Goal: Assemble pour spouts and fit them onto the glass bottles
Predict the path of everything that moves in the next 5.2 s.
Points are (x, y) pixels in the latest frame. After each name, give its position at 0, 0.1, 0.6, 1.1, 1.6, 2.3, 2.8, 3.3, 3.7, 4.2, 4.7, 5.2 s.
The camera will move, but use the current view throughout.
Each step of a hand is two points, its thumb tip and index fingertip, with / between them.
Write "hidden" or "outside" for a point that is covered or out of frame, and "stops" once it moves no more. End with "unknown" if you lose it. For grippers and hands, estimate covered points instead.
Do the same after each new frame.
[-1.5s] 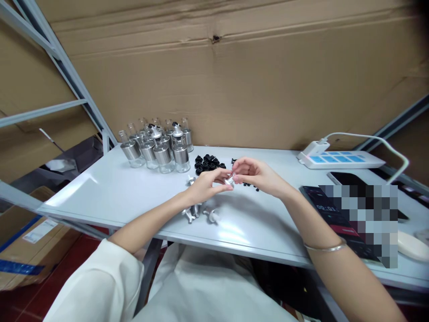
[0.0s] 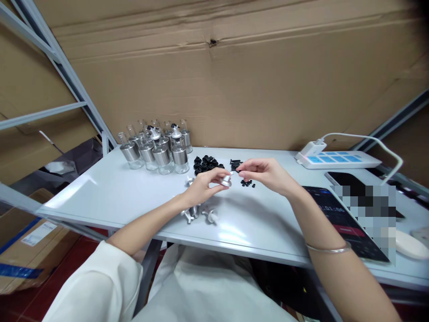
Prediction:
silver metal pour spout: (227, 180) (228, 180) (227, 180) (227, 182) (227, 183) (227, 185) (228, 185) (230, 179) (235, 170) (234, 170) (230, 168) (229, 169)
round black stopper: hidden hidden hidden hidden hidden hidden hidden hidden (199, 169) (200, 167) (218, 169) (219, 170)
left hand: (229, 188)/(231, 176) (228, 188)/(229, 170) (227, 188)/(231, 169) (228, 190)/(235, 169) (227, 190)/(235, 169) (227, 191)/(234, 176) (230, 194)/(235, 177) (224, 180)/(220, 164) (198, 169)/(201, 165) (202, 169)/(205, 166) (216, 170)/(214, 166) (219, 175)/(217, 167)
right hand: (238, 175)/(238, 173) (236, 175)/(234, 172) (233, 176)/(229, 174) (232, 177)/(234, 171) (233, 175)/(233, 174) (233, 176)/(235, 174) (233, 175)/(235, 174) (230, 174)/(231, 173) (238, 164)/(239, 164) (238, 164)/(241, 164) (235, 168)/(237, 167) (231, 171)/(236, 169)

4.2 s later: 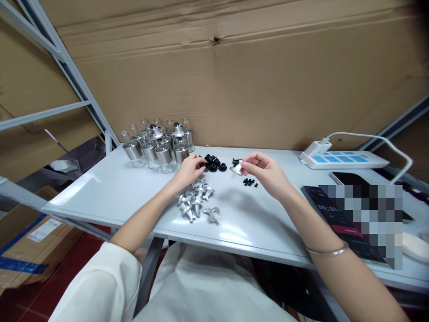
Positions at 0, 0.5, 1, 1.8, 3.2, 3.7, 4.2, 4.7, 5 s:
silver metal pour spout: (237, 169) (233, 167) (232, 168) (230, 172) (230, 174) (229, 177) (228, 180) (226, 183) (226, 186)
round black stopper: (202, 166) (221, 168) (222, 169) (222, 171) (225, 174) (228, 179) (225, 174) (224, 177) (224, 180)
left hand: (204, 168)/(207, 165) (219, 169)/(217, 166) (221, 174)/(220, 166) (222, 178)/(219, 169) (224, 180)/(225, 173) (225, 184)/(224, 174) (226, 180)/(219, 173) (227, 184)/(222, 174) (227, 189)/(220, 179)
right hand: (241, 163)/(244, 163) (238, 167)/(240, 166) (234, 170)/(239, 168) (230, 176)/(235, 174) (231, 175)/(232, 175) (230, 174)/(227, 176) (227, 176)/(227, 173) (226, 181)/(227, 176) (226, 185)/(225, 180)

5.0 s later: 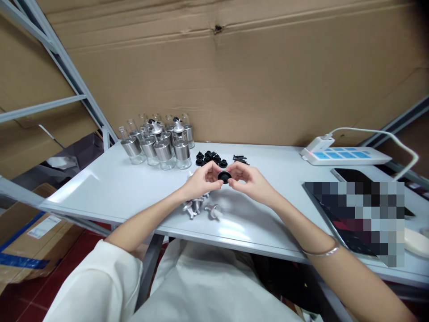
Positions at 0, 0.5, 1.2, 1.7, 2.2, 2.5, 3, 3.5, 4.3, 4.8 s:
silver metal pour spout: (227, 183) (226, 188) hidden hidden hidden hidden (226, 169) (227, 171) stops
left hand: (228, 185)/(220, 176) (223, 188)/(218, 179) (228, 180)/(217, 175) (224, 185)/(217, 177) (224, 183)/(217, 179) (223, 183)/(222, 180) (228, 185)/(225, 172) (227, 185)/(229, 173) (228, 189)/(236, 174) (227, 187)/(237, 171)
right hand: (227, 181)/(226, 176) (229, 186)/(228, 180) (227, 183)/(225, 175) (227, 186)/(227, 179) (225, 184)/(227, 179) (226, 186)/(229, 181) (230, 184)/(233, 174) (227, 177)/(233, 174) (251, 168)/(241, 166) (254, 168)/(244, 166)

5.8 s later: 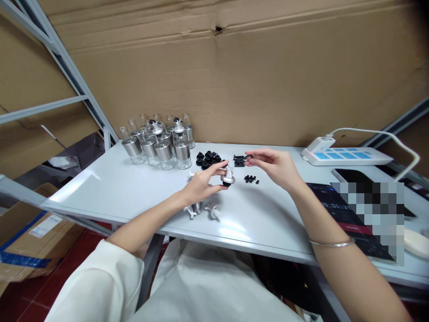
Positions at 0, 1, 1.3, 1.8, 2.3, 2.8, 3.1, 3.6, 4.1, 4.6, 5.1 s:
black spout flip cap: (247, 157) (238, 162) (238, 164) (232, 167) (232, 168) (232, 168) (232, 169) (230, 164) (229, 163) stops
right hand: (248, 160)/(245, 155) (240, 163)/(240, 161) (238, 165)/(238, 162) (233, 171)/(231, 171) (235, 169)/(230, 166) (234, 168)/(232, 166) (233, 170)/(233, 169) (234, 173)/(233, 162) (230, 178)/(230, 165) (228, 182)/(224, 161) (228, 180)/(224, 165)

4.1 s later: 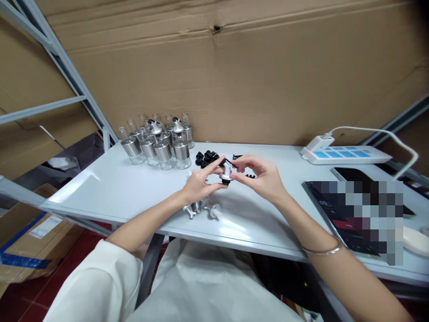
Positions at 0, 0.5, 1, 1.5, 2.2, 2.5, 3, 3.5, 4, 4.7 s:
silver metal pour spout: (227, 173) (226, 172) (225, 171) (229, 177) (241, 161) (242, 160) (249, 157) (255, 154) (252, 149) (246, 156)
round black stopper: (226, 182) (225, 180) (224, 179) (227, 185) (238, 167) (240, 165) (246, 163) (246, 161) (246, 158) (242, 164)
black spout flip cap: (228, 162) (226, 161) (225, 160) (230, 166) (245, 150) (248, 148) (254, 144) (260, 142) (262, 135) (252, 141)
glass bottle with steel sleeve: (149, 150) (149, 150) (149, 150) (149, 150) (149, 150) (148, 146) (186, 135) (240, 188) (232, 185) (233, 188)
left hand: (225, 187)/(224, 154) (225, 185)/(223, 154) (224, 185)/(223, 154) (227, 190)/(229, 159) (142, 129)/(131, 123) (144, 132)/(139, 130) (162, 130)/(144, 99) (252, 176)/(255, 158) (248, 178)/(245, 157) (243, 144)/(258, 150)
right hand: (229, 177)/(229, 164) (227, 181)/(223, 160) (227, 179)/(223, 164) (228, 173)/(229, 176) (244, 155)/(241, 157) (247, 153)/(244, 156) (253, 150)/(249, 154) (258, 147)/(254, 151) (261, 143)/(254, 144) (249, 151)/(242, 155)

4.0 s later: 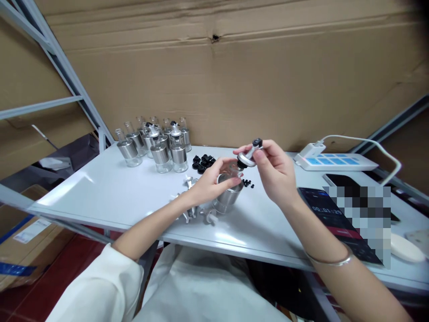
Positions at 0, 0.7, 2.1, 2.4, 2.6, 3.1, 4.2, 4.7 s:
silver metal pour spout: (248, 157) (242, 162) (239, 167) (239, 168) (236, 169) (238, 169) (238, 166) (234, 158)
black spout flip cap: (257, 143) (247, 149) (239, 155) (238, 156) (234, 158) (235, 156) (236, 158) (232, 148)
left hand: (243, 184)/(241, 163) (239, 151)/(254, 157) (235, 158)/(245, 167) (239, 164)/(243, 169) (236, 164)/(241, 167) (236, 165)/(241, 168) (231, 159)/(238, 168) (227, 149)/(232, 157)
right hand: (256, 151)/(250, 152) (245, 159)/(238, 162) unknown

